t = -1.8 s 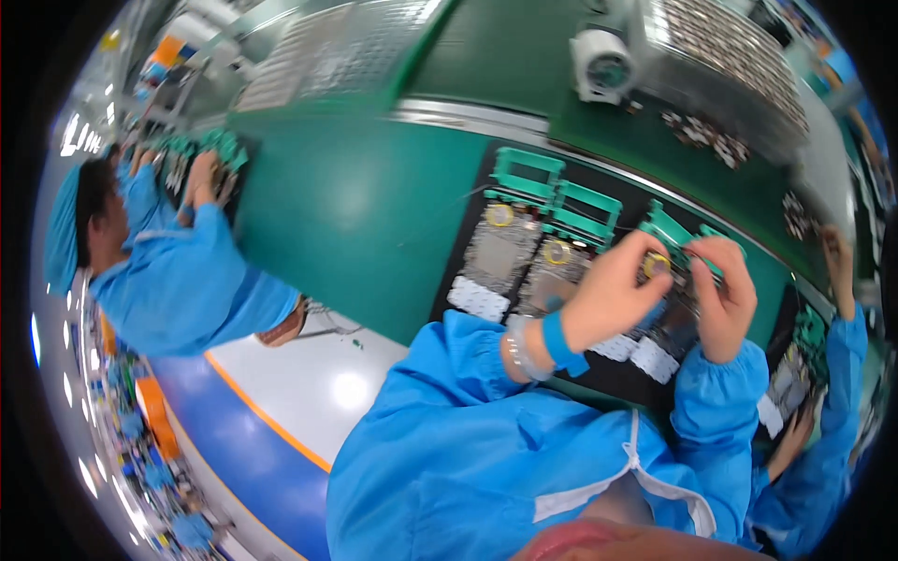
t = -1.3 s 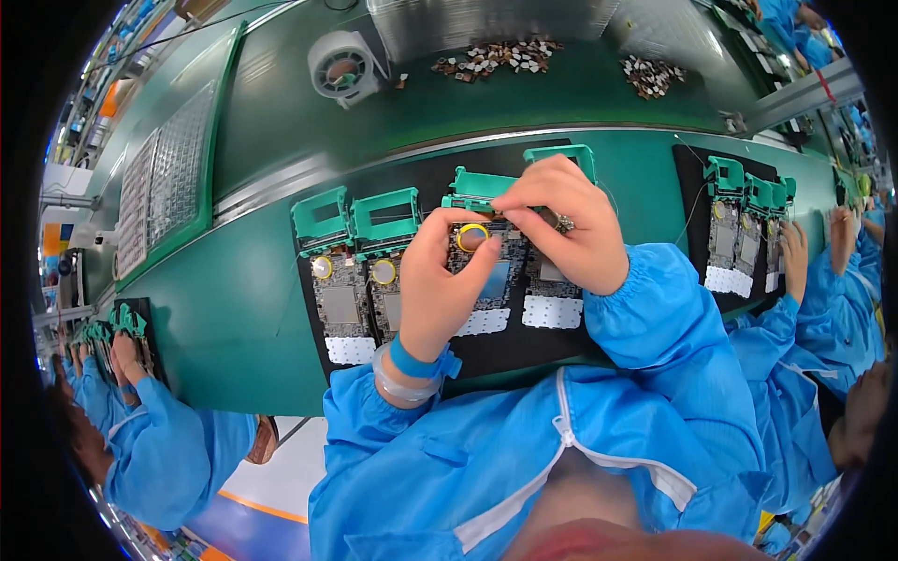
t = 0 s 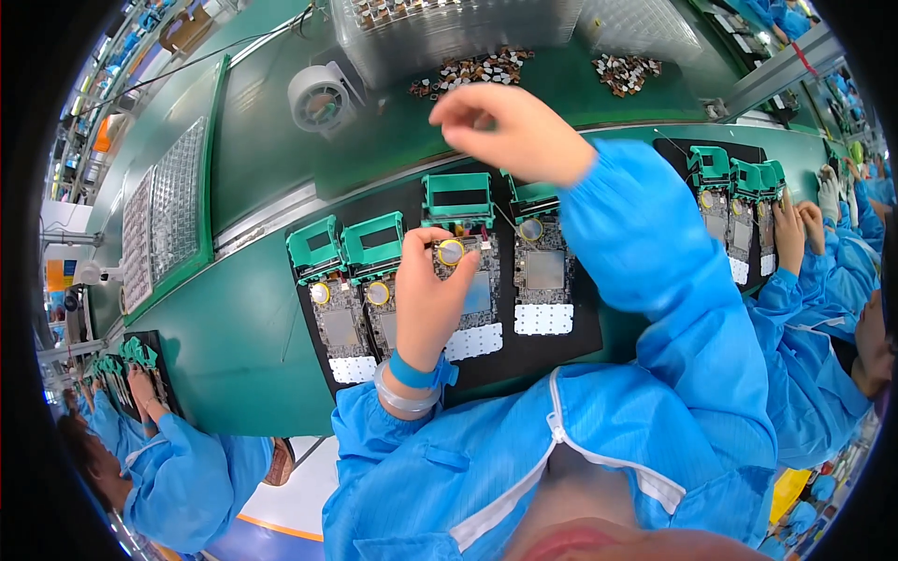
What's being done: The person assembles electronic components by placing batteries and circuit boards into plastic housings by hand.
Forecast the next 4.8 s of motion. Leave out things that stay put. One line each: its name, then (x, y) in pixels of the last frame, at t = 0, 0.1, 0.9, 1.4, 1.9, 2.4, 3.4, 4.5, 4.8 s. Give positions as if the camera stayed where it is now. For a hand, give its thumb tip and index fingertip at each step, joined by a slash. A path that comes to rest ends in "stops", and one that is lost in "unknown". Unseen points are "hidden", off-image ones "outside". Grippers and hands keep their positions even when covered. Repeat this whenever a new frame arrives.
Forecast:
small flex-cable component: hidden hidden (540, 169) (549, 214) (549, 225) (545, 226) hidden hidden hidden
left hand: (470, 250)/(446, 238) (479, 253)/(451, 236) (557, 264)/(533, 222) (546, 244)/(533, 226) (547, 245)/(534, 226) (541, 237)/(531, 226) (515, 230)/(490, 208) (524, 253)/(524, 248) (526, 253)/(524, 249)
right hand: (458, 142)/(444, 126) (450, 107)/(446, 96) (552, 179)/(548, 165) (563, 217)/(559, 208) (562, 222)/(557, 215) (561, 241)/(543, 206) (640, 258)/(648, 200) (625, 291)/(641, 230) (623, 291)/(639, 236)

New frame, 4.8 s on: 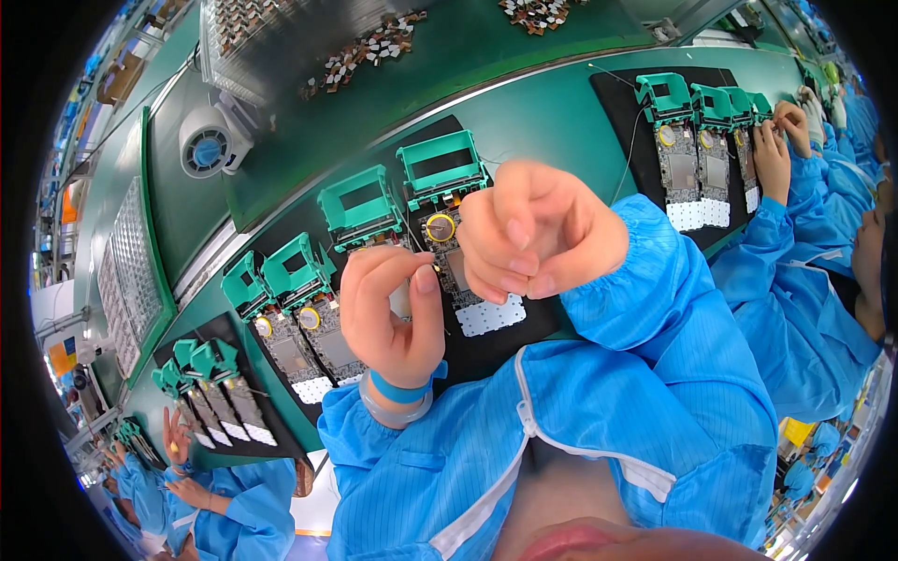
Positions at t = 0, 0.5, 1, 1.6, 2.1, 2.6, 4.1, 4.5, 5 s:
black tray of circuit boards: (390, 292) (390, 292) (390, 292) (390, 292) (390, 292) (390, 292) (424, 278) (445, 250) (446, 249)
right hand: (535, 297)/(526, 239) (529, 297)/(522, 246) (527, 296)/(525, 248) (524, 293)/(521, 246) (537, 298)/(529, 259) (549, 297)/(560, 259) (549, 201)/(557, 185) (570, 174)/(561, 149) (572, 162)/(563, 150)

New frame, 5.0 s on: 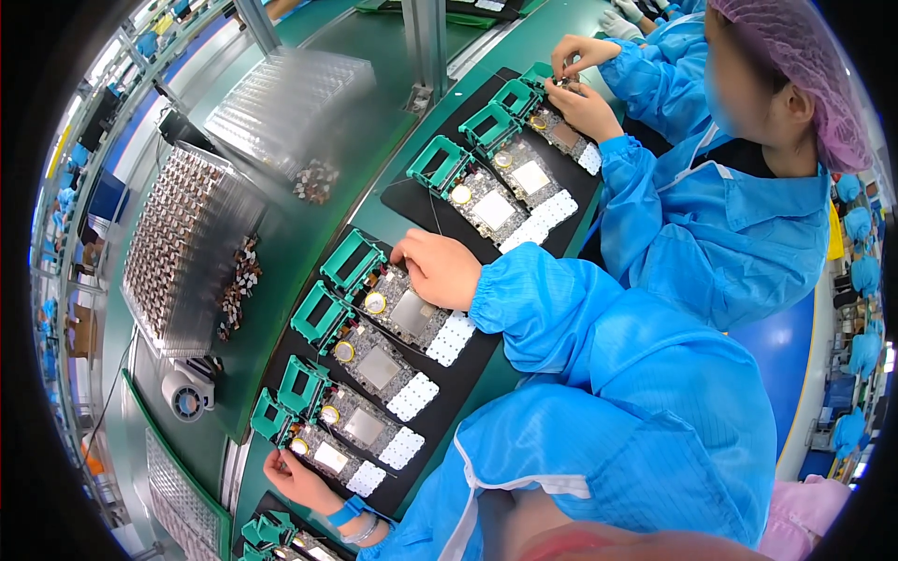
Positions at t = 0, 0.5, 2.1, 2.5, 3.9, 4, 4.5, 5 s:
black tray of circuit boards: (373, 374) (375, 371) (379, 370) (379, 369) (394, 358) (398, 351) (392, 346) (371, 370)
left hand: (281, 451)/(277, 451) (284, 449)/(280, 449) (290, 445)/(287, 444) (291, 444)/(287, 444) (311, 427)/(317, 437) (313, 421)/(319, 431) (317, 422)/(317, 421) (304, 495)/(292, 486)

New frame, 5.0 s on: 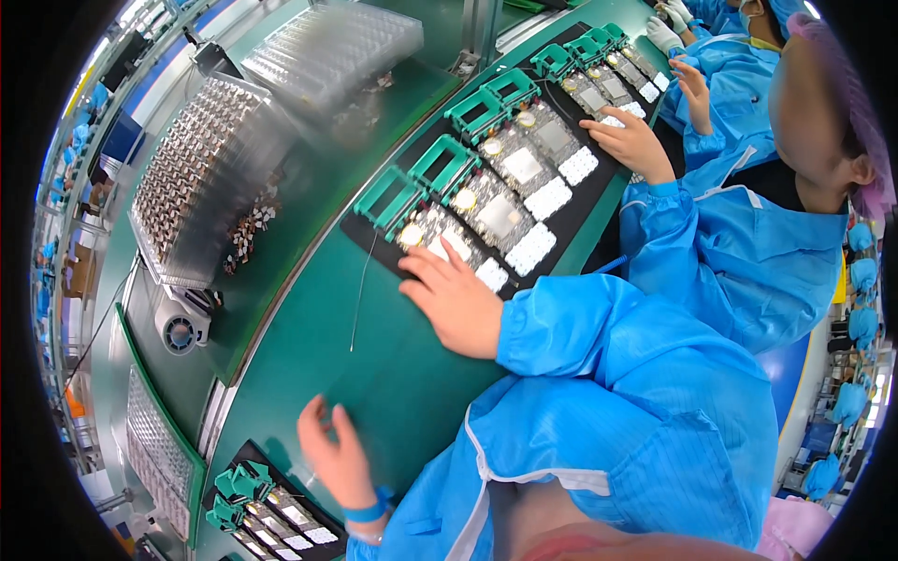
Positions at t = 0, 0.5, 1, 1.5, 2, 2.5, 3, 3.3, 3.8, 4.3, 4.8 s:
black tray of circuit boards: (488, 196) (465, 239) (458, 246) (466, 242) (471, 242) (458, 243) (457, 244) (461, 234) (471, 232) (457, 227) (465, 215)
black tray of circuit boards: (276, 516) (257, 551) (254, 557) (262, 553) (284, 541) (278, 535) (275, 531) (274, 531) (266, 533) (258, 535) (239, 553)
left hand: (336, 414)/(319, 402) (274, 528)/(267, 521) (270, 533)/(267, 530) (280, 526)/(279, 526) (315, 491)/(315, 491) (314, 489)/(311, 487) (312, 486)/(310, 485) (315, 484)/(313, 480) unknown
right hand: (429, 310)/(407, 289) (453, 286)/(420, 269) (450, 291)/(421, 279) (434, 294)/(408, 273) (440, 285)/(411, 270) (438, 291)/(411, 271) (416, 300)/(400, 278) (421, 279)/(398, 255) (424, 269)/(405, 241) (433, 248)/(424, 226) (444, 231)/(448, 223)

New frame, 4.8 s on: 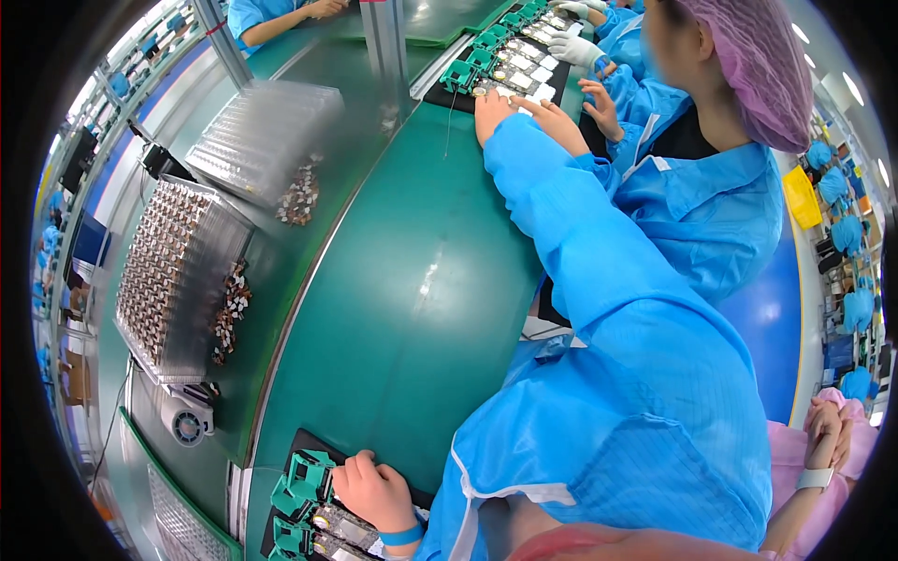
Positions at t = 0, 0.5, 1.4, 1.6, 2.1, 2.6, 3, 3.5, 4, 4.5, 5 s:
black tray of circuit boards: (502, 76) (496, 95) (496, 95) (496, 95) hidden hidden hidden hidden hidden hidden hidden
black tray of circuit boards: (344, 532) (341, 539) (390, 385) (392, 364) (387, 344) stops
black tray of circuit boards: hidden hidden outside outside outside outside outside outside (349, 494) stops
circuit board with green housing: hidden hidden outside outside outside outside outside outside outside (330, 473) (334, 480)
left hand: (372, 473)/(370, 463) (356, 472)/(353, 463) (349, 467)/(344, 478) (361, 418)/(351, 429) (385, 405)/(363, 384) outside outside (402, 545)/outside (355, 547)/(347, 549) (303, 520)/(289, 527) (292, 530)/(277, 529)
right hand: (483, 111)/(484, 106) (398, 437)/(367, 434) (491, 261)/(468, 243) (503, 236)/(488, 207) (366, 447)/(332, 441) (358, 461)/(339, 465) (352, 458)/(338, 462) (344, 487)/(337, 477) (377, 399)/(369, 380) (233, 443)/(219, 422) (214, 402)/(213, 399)

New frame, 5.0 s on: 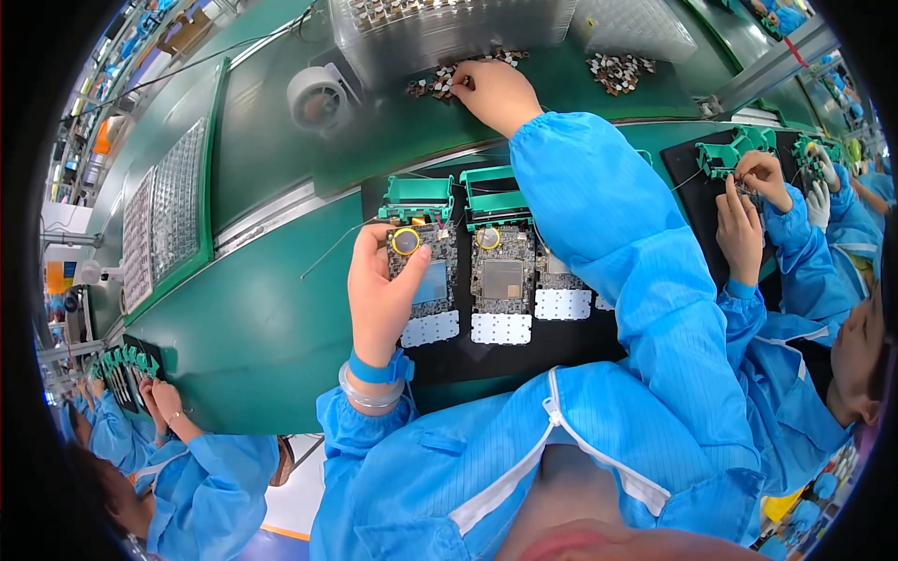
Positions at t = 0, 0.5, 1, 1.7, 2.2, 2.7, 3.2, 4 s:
small flex-cable component: (457, 84) (436, 131) (414, 231) (429, 243) hidden hidden hidden hidden
left hand: (425, 249)/(404, 234) (420, 249)/(403, 234) (425, 256)/(411, 235) (423, 253)/(409, 238) (406, 247)/(393, 240) (413, 248)/(376, 243) (404, 239)/(361, 232) (343, 83)/(295, 79)
right hand: (460, 89)/(457, 87) (448, 131)/(448, 123) (435, 232)/(423, 223) (443, 247)/(417, 226) (430, 183)/(414, 156) (459, 105)/(456, 94) (465, 112)/(472, 107) (420, 125)/(413, 97)

